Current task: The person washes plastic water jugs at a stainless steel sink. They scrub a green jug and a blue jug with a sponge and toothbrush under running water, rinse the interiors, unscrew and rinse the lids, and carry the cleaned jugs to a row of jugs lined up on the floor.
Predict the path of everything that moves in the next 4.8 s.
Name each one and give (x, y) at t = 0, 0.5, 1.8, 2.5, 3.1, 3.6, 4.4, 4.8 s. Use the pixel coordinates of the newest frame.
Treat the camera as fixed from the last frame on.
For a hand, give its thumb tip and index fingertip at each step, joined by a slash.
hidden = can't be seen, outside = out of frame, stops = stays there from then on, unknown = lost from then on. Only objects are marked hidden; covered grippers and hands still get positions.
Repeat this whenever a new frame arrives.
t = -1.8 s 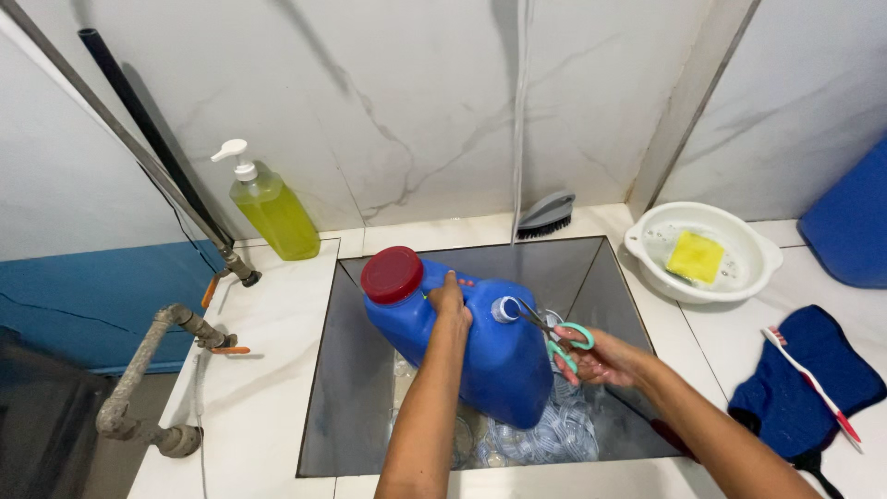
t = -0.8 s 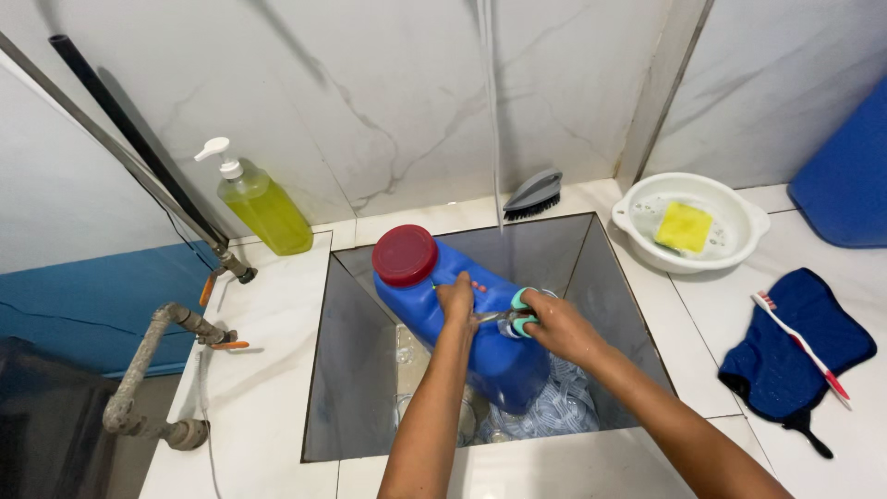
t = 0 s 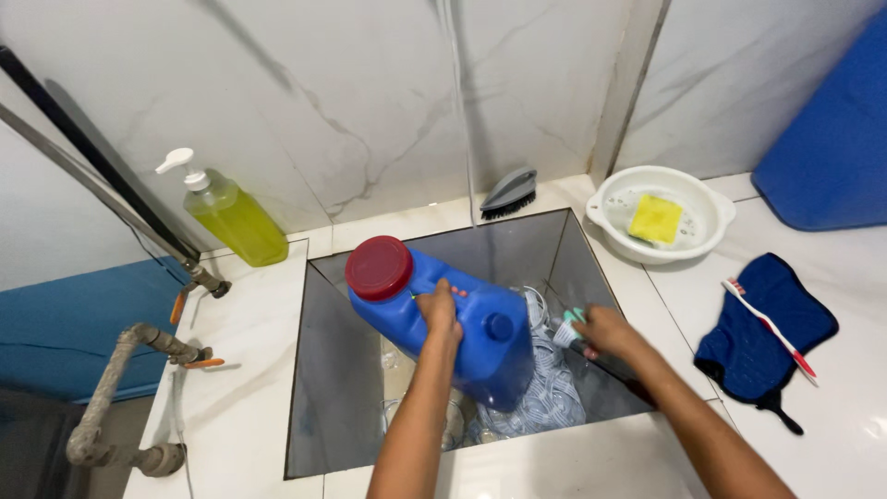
blue plastic jug: (450, 330) (445, 347) (496, 341) (497, 341) (449, 346) (450, 336) (424, 352) (429, 347)
red screw lid: (378, 268) (372, 276) (543, 273) (575, 270) (444, 258) (404, 264) (345, 300) (366, 288)
scissors with mint green handles: (571, 319) (594, 305) (677, 324) stops
yellow sponge: (656, 219) (656, 219) (637, 213) (555, 240) (478, 265) (418, 367) (462, 351) (501, 310)
white plastic cap seal: (565, 334) (592, 318) hidden hidden hidden hidden hidden hidden
left hand: (447, 277)/(445, 278) (407, 331)/(405, 335) (507, 324)/(488, 310) (524, 323)/(499, 317) (435, 308)/(421, 319) (400, 310)/(387, 317) (354, 336)/(357, 359) (361, 330)/(364, 353)
right hand: (578, 325)/(591, 326) (616, 316)/(606, 294) (624, 208)/(636, 192) (513, 268)/(521, 267) (477, 286)/(489, 262) (428, 392)/(415, 374) (458, 353)/(462, 335) (483, 302)/(484, 311)

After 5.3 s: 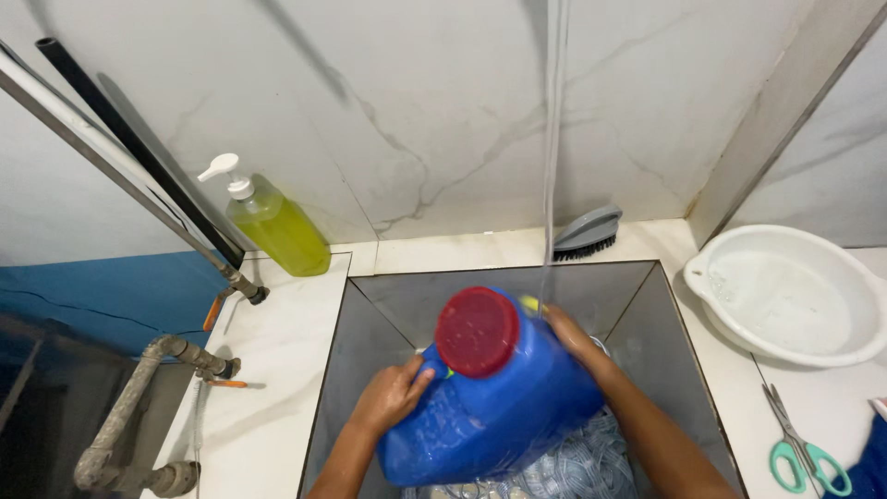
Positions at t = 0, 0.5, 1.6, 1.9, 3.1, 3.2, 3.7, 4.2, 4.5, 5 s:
blue plastic jug: (492, 395) (500, 389) (489, 400) (468, 397) (512, 393) (516, 397) (559, 402) (521, 393) (503, 392) (506, 392)
red screw lid: (477, 331) (476, 399) (375, 436) (390, 445) (553, 395) (576, 377) (651, 370) (584, 321) (516, 294) (547, 298)
yellow sponge: (532, 305) hidden (528, 314) (504, 361) (616, 325) (653, 310) (611, 357) (795, 314) stops
left hand: (433, 372)/(423, 368) (458, 322)/(451, 306) (460, 369)/(446, 350) (418, 334)/(409, 343) (502, 329)/(482, 308) (521, 337)/(505, 321) (587, 356)/(562, 355) (544, 362)/(515, 344) (493, 351)/(470, 341) (504, 342)/(491, 323)
right hand: (540, 301)/(529, 299) (547, 365)/(537, 372) (525, 312)/(520, 307) (492, 374)/(501, 350) (620, 328)/(609, 318) (648, 313)/(637, 299) (624, 339)/(618, 332) (644, 254)/(636, 248) (531, 246)/(527, 255) (549, 254)/(538, 267)

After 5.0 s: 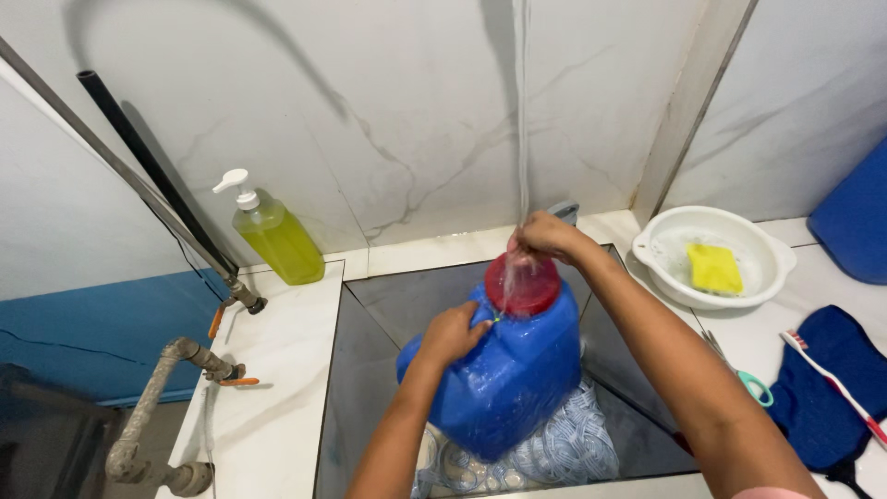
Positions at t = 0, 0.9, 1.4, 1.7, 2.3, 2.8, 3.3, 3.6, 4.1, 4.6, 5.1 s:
blue plastic jug: (495, 367) (534, 345) (524, 363) (525, 367) (507, 368) (514, 376) (523, 361) (511, 360) (518, 358) (490, 321) (437, 309)
red screw lid: (523, 283) (590, 273) (570, 278) (573, 300) (577, 266) (491, 280) (477, 277) (605, 307) (729, 375) stops
left hand: (489, 324)/(476, 310) (534, 281)/(535, 266) (534, 323)/(514, 309) (527, 326)/(511, 312) (482, 334)/(479, 316) (508, 366)/(499, 348) (527, 326)/(508, 319) (512, 315)/(491, 310) (522, 312)/(512, 315) (371, 388)/(382, 393) (300, 407)/(348, 394)
right hand: (521, 244)/(513, 256) (519, 240)/(516, 256) (528, 290)/(541, 255) (538, 288)/(540, 276) (568, 259)/(551, 247) (517, 247)/(508, 247) (506, 251)/(499, 236) (629, 283)/(621, 271) (576, 323)/(572, 280) (475, 273)/(487, 236) (490, 184)/(501, 166)

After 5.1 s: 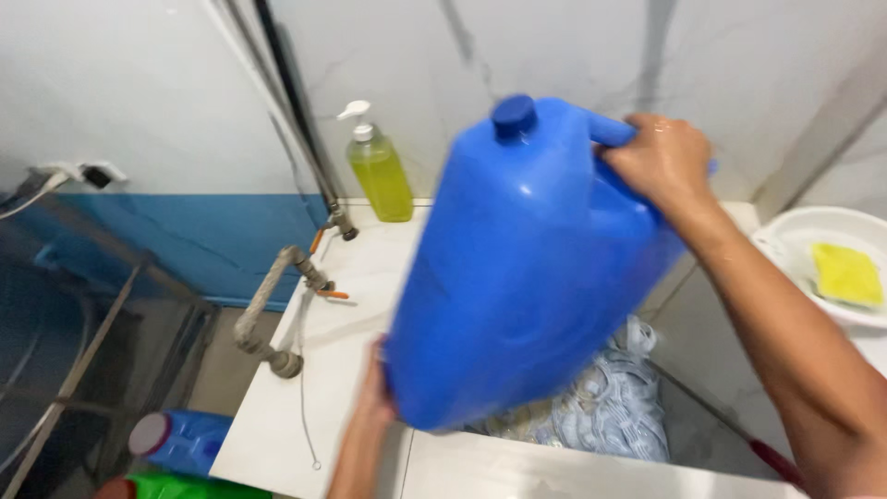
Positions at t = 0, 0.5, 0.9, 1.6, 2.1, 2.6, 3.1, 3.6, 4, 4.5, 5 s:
blue plastic jug: (527, 263) (494, 250) (506, 263) (602, 206) (553, 286) (577, 324) (603, 328) (538, 339) (483, 303) (521, 294) (574, 333)
left hand: (383, 328)/(423, 327) (331, 320)/(367, 316) (345, 299)/(377, 302) (719, 142)/(680, 64) (451, 209)/(439, 199) (568, 292)/(556, 274) (601, 291)/(584, 274) (508, 341)/(500, 328) (431, 296)/(419, 291) (470, 293)/(457, 276) (571, 304)/(546, 296)
right hand: (613, 142)/(628, 126) (596, 135)/(610, 128) (610, 195)/(635, 173) (588, 259)/(584, 241) (652, 249)/(654, 241) (595, 246)/(587, 237) (613, 198)/(604, 212) (605, 223)/(599, 230) (576, 258)/(574, 266) (602, 239)/(596, 246) (552, 255)/(561, 271)

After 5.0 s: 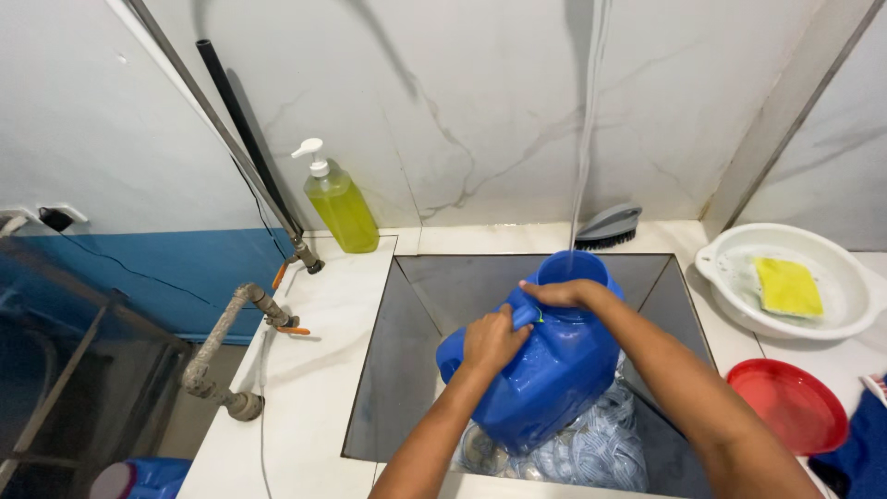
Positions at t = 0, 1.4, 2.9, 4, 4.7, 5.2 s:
blue plastic jug: (538, 358) (550, 254) (570, 277) (620, 303) (543, 380) (515, 393)
red screw lid: (787, 406) (787, 406) (787, 406) (787, 406) (787, 406) (597, 281)
orange valve lever: (294, 330) (290, 327) (280, 318) (295, 335) stops
left hand: (531, 329)/(508, 322) (315, 304)/(307, 299) (299, 312)/(272, 297) (309, 287)/(317, 279) (517, 353)/(521, 338) (480, 380)/(473, 370)
right hand: (512, 281)/(524, 295) (566, 284)/(557, 285) (568, 323)/(563, 320) (720, 311)/(736, 304) (655, 377)/(686, 348) (603, 328)/(588, 315)

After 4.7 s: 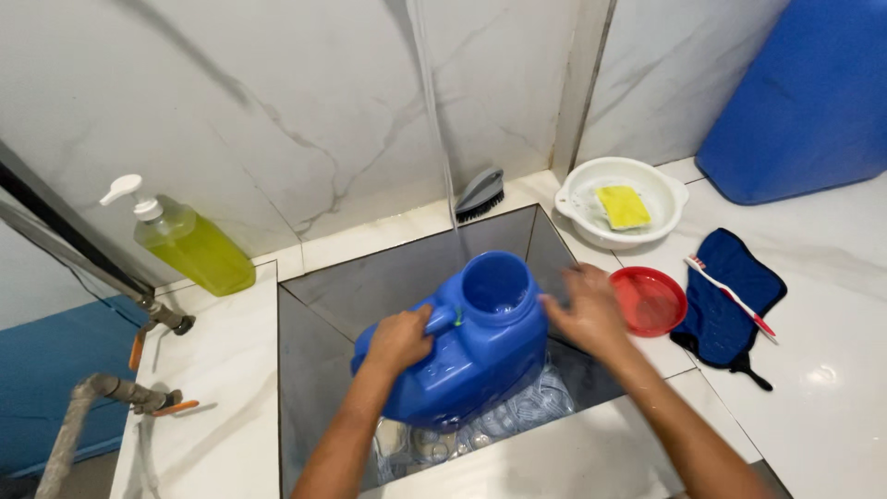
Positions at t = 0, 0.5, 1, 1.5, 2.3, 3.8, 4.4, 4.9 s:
blue plastic jug: (457, 349) (436, 371) (441, 370) (467, 349) (432, 350) outside outside outside
red screw lid: (647, 301) (475, 244) (457, 237) (519, 267) (440, 304) outside outside outside
left hand: (427, 333)/(426, 318) (400, 372)/(390, 365) (408, 373)/(400, 368) (446, 337)/(436, 332) (390, 365)/(378, 360) outside outside outside
right hand: (544, 311)/(560, 278) (494, 284)/(479, 277) (469, 256)/(460, 236) (528, 230)/(518, 232) (536, 233)/(537, 268) outside outside outside

